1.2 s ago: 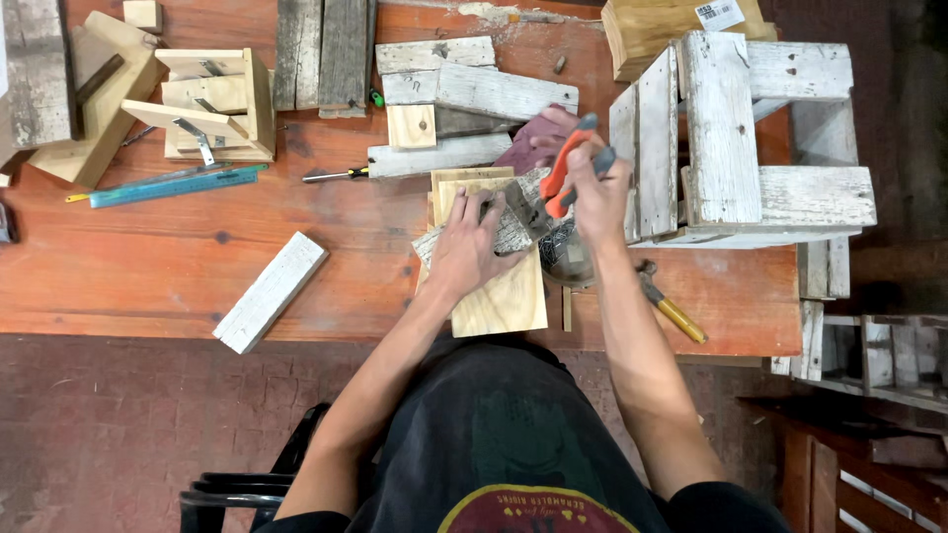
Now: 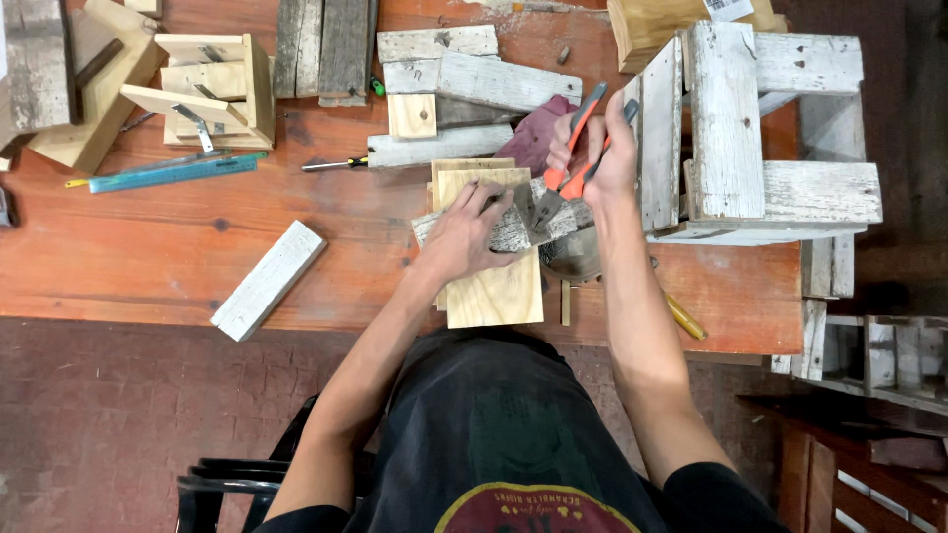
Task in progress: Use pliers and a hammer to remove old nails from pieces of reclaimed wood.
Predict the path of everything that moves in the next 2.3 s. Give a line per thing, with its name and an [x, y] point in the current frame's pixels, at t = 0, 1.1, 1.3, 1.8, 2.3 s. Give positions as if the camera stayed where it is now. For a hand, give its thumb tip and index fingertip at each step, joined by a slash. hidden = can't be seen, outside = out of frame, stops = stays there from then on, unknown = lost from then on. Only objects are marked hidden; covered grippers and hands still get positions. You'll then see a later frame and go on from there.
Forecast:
orange and grey handled pliers: [569, 172] [578, 137] [570, 140] [559, 137] [555, 136]
weathered grey-white wood plank: [507, 227] [524, 218] stops
left hand: [527, 252]/[510, 194] [524, 235]/[529, 198] [513, 233]/[523, 201] [513, 229]/[501, 216] [519, 227]/[501, 204]
right hand: [622, 92]/[596, 162] [618, 43]/[574, 50] [605, 41]/[548, 65] [590, 39]/[543, 63] [577, 34]/[579, 100]

